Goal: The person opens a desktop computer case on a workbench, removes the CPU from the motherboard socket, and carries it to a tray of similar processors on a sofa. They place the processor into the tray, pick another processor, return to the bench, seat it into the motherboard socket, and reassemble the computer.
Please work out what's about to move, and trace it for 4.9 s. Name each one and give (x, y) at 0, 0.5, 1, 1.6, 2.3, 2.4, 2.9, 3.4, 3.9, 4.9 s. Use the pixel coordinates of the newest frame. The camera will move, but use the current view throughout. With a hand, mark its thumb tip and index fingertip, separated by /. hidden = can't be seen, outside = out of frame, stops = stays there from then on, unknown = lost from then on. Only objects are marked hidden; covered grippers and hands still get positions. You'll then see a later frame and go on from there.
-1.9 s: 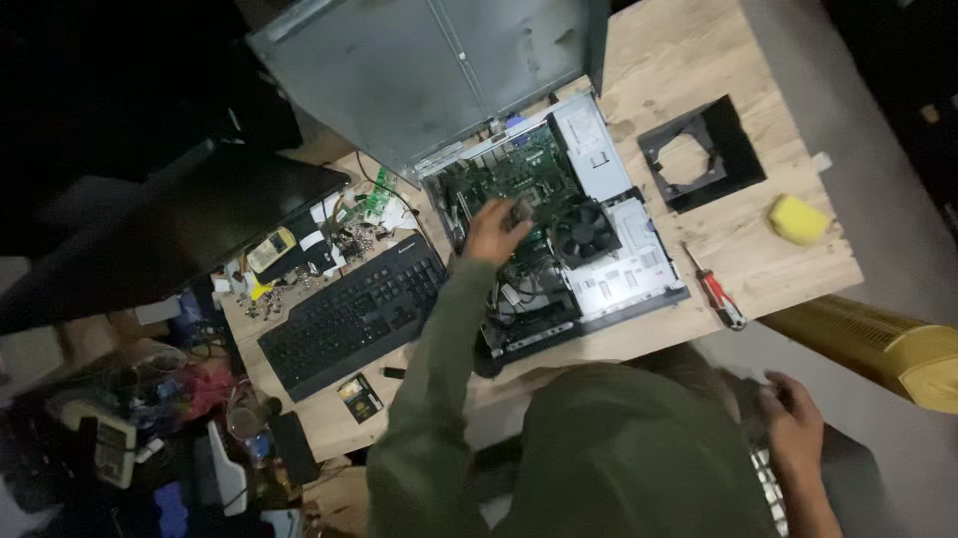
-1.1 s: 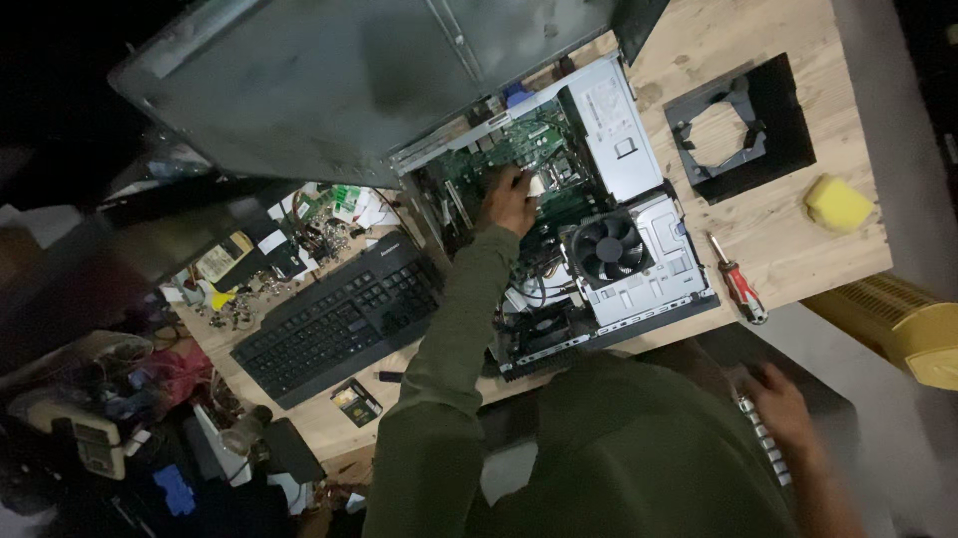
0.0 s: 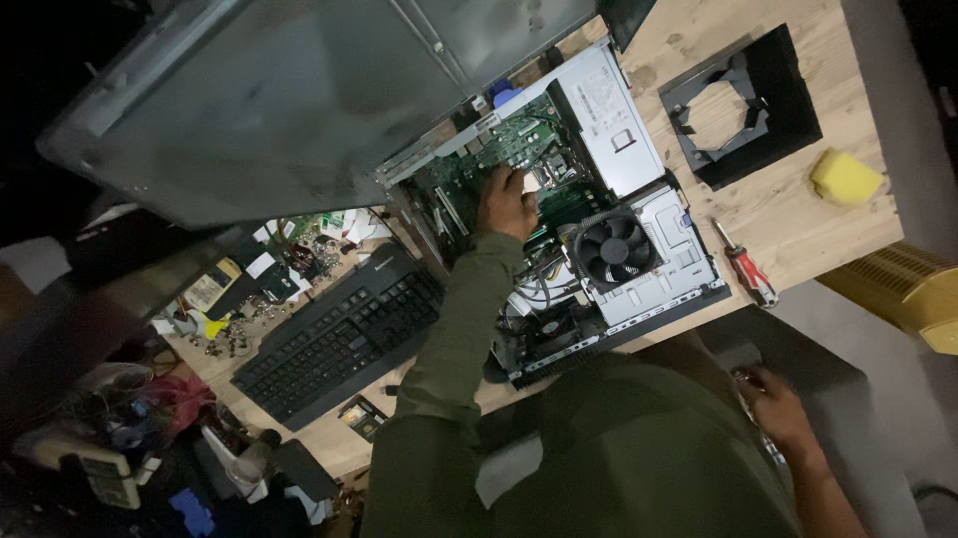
silver processor with green edge: (530, 182) (531, 198) (533, 203) (539, 210) (551, 205) (553, 204) (561, 196) (562, 195) (568, 189) (572, 155)
left hand: (527, 195)/(521, 169) (535, 212)/(521, 190) (539, 214)/(525, 195) (542, 222)/(523, 197) (550, 214)/(539, 199) (557, 220)/(542, 202) (563, 211)/(547, 183) (566, 208)/(549, 181) (575, 200)/(556, 174) (575, 169)/(560, 147)
right hand: (744, 383)/(745, 370) (734, 394)/(739, 386) (729, 398)/(724, 388) (729, 401)/(727, 390) (745, 406)/(744, 394) (748, 404)/(745, 394) (756, 403)/(751, 390) (758, 399)/(756, 390) (768, 392)/(765, 385) (770, 364)/(766, 354)

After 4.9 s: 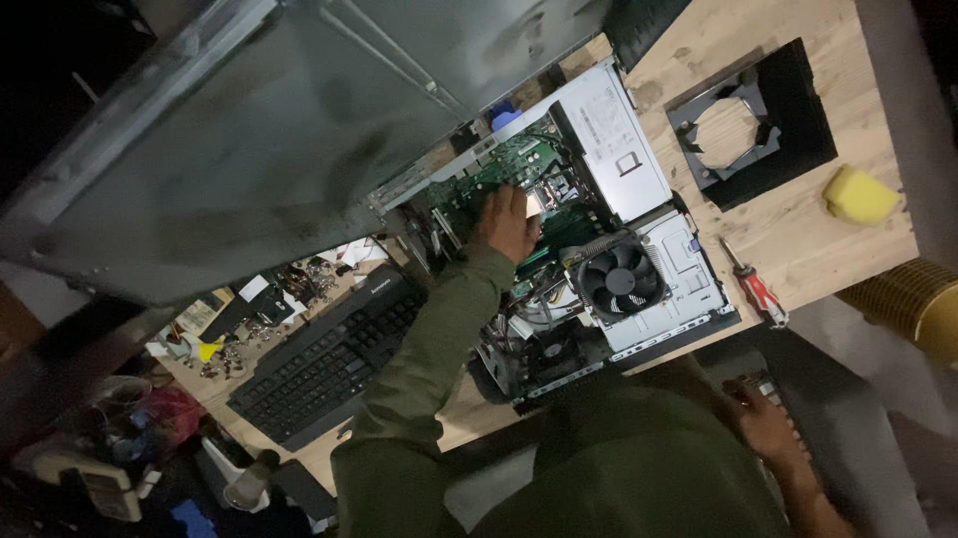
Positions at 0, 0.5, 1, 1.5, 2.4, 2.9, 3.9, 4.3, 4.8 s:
silver processor with green edge: (531, 205) (532, 189) (533, 182) (536, 181) (538, 175) (540, 173) (544, 164) (552, 153) hidden
left hand: (534, 218)/(520, 198) (536, 204)/(523, 180) (537, 195)/(525, 177) (540, 194)/(522, 172) (538, 191)/(519, 178) (545, 187)/(529, 161) (549, 177)/(532, 157) (527, 177)/(552, 151) (517, 168)/(562, 155)
right hand: (726, 394)/(725, 383) (734, 388)/(733, 377) (735, 385)/(736, 375) (743, 382)/(742, 373) (743, 382)/(739, 368) (747, 375)/(746, 363) stops

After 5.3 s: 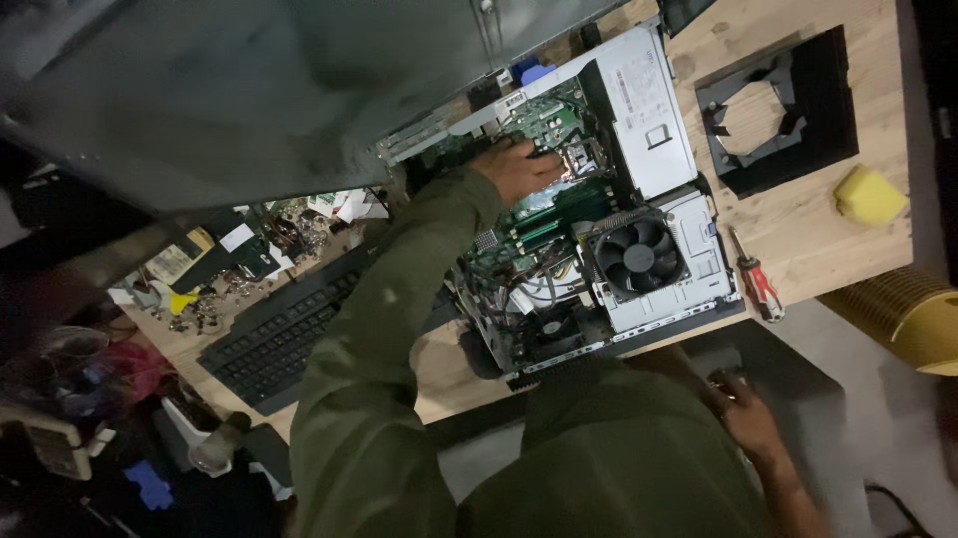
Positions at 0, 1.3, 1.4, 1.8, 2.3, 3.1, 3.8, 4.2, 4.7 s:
left hand: (525, 181)/(565, 171) (522, 183)/(558, 170) (523, 184)/(556, 172) (513, 185)/(554, 174) (501, 187)/(559, 175) (515, 184)/(564, 171) (540, 189)/(558, 173) (525, 187)/(566, 172) (520, 186)/(561, 175)

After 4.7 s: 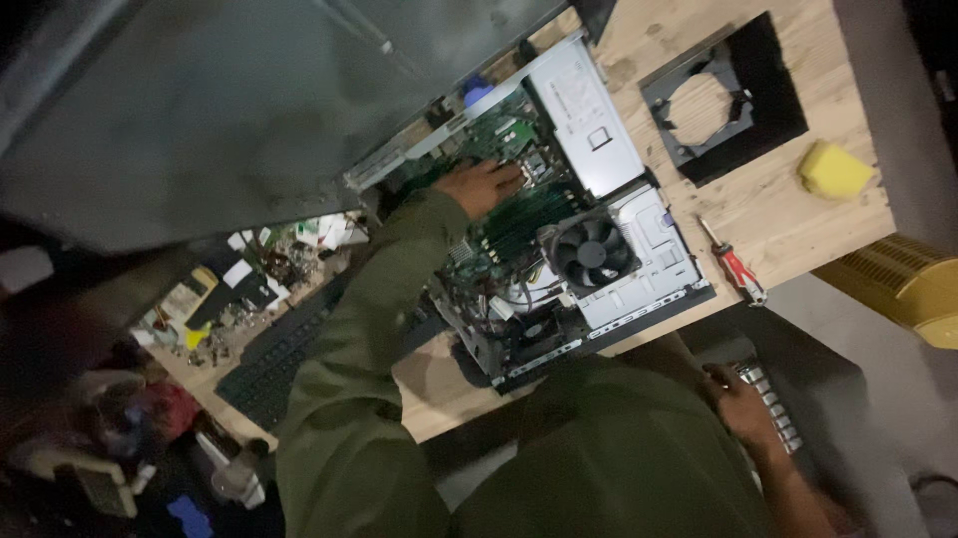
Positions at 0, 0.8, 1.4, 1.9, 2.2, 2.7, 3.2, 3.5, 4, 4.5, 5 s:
silver processor with green edge: hidden hidden hidden (661, 447) (714, 456) (727, 449) (694, 456) (699, 460) (703, 462) stops
left hand: (485, 195)/(523, 179) (445, 201)/(474, 189) (606, 475)/(619, 447) (651, 438)/(662, 415) (642, 428)/(653, 420) (629, 422)/(638, 411) (633, 418)/(639, 407) (691, 422)/(701, 414) (727, 418)/(742, 408) (719, 415)/(732, 401) (720, 422)/(740, 416)
right hand: (706, 379)/(708, 368) (685, 401)/(681, 394) (641, 534)/(657, 502) (659, 456)/(669, 443) (705, 457)/(724, 456) (730, 455)/(739, 452) (687, 459)/(702, 456) (694, 460)/(710, 458) (697, 460)/(714, 457) stops

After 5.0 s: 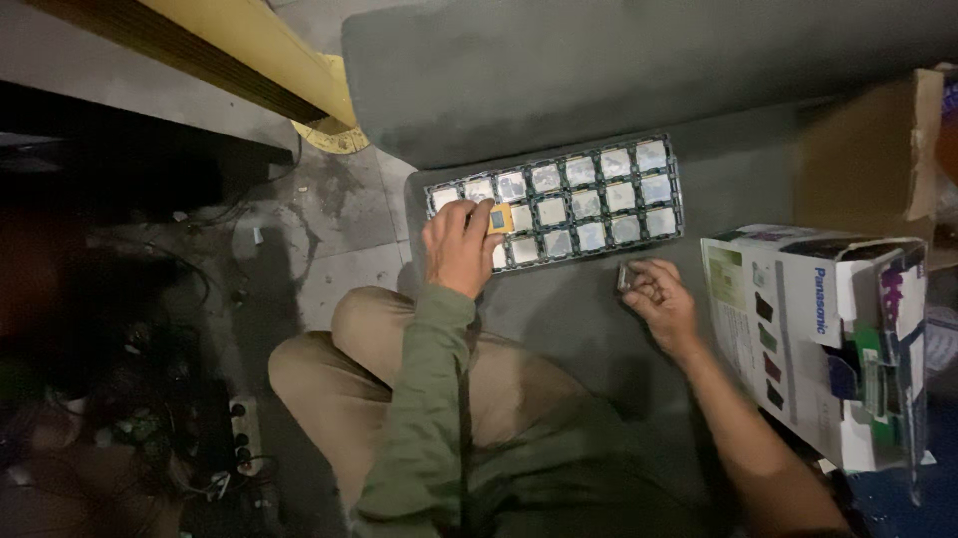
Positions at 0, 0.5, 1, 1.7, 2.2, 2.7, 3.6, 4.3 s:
silver processor with paste smears: (585, 203) (585, 203) (585, 203) (585, 203) (585, 203) (585, 203) (562, 241) (523, 332)
left hand: (503, 233)/(492, 194) (518, 232)/(507, 190) (514, 229)/(501, 188) (577, 225)/(575, 188) (579, 226)/(592, 189) (581, 229)/(594, 189) (550, 226)/(561, 215) (488, 328)/(516, 321)
right hand: (615, 285)/(620, 251) (609, 290)/(616, 255) (611, 288)/(616, 254) (611, 289)/(618, 254) (612, 293)/(618, 257) (616, 290)/(620, 254) (618, 283)/(629, 248) (592, 216)/(588, 183)

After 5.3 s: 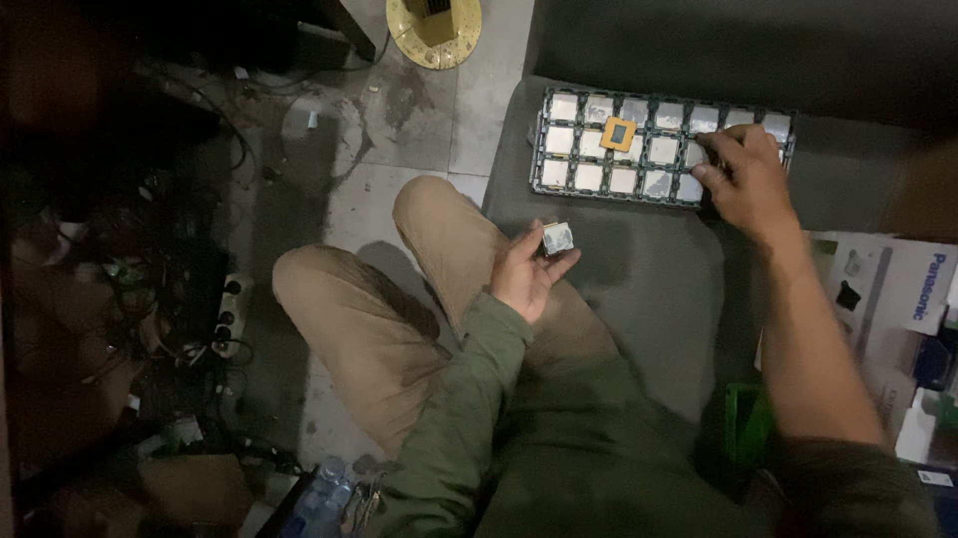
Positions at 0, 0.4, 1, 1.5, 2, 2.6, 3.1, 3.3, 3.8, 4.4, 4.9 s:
silver processor with green edge: hidden hidden hidden hidden hidden (702, 250) (698, 253) (711, 246) (746, 128) (737, 135) (738, 140)
gold processor with dark center: (618, 134) (618, 134) (618, 134) (618, 134) (618, 134) (618, 134) (618, 134) (618, 134) (605, 136) (603, 121) (593, 123)
silver processor with paste smears: (557, 238) (560, 237) (560, 237) (570, 234) (687, 158) (686, 155) (680, 157) (680, 152) (680, 152) (680, 152) hidden
left hand: (536, 220)/(553, 222) (539, 219)/(558, 225) (539, 222)/(554, 222) (548, 215)/(568, 219) (689, 131)/(681, 127) (648, 174)/(666, 146) (635, 202)/(652, 152) (619, 175)/(642, 139) (589, 162)/(601, 119) (594, 145)/(604, 105) (576, 163)/(576, 138)
right hand: (690, 166)/(701, 131) (691, 166)/(700, 130) (693, 167)/(702, 132) (696, 160)/(708, 122) (734, 231)/(738, 206) (705, 253)/(685, 228) (702, 251)/(681, 232) (721, 248)/(701, 228) (729, 142)/(749, 119) (726, 166)/(714, 146) (647, 171)/(657, 145)

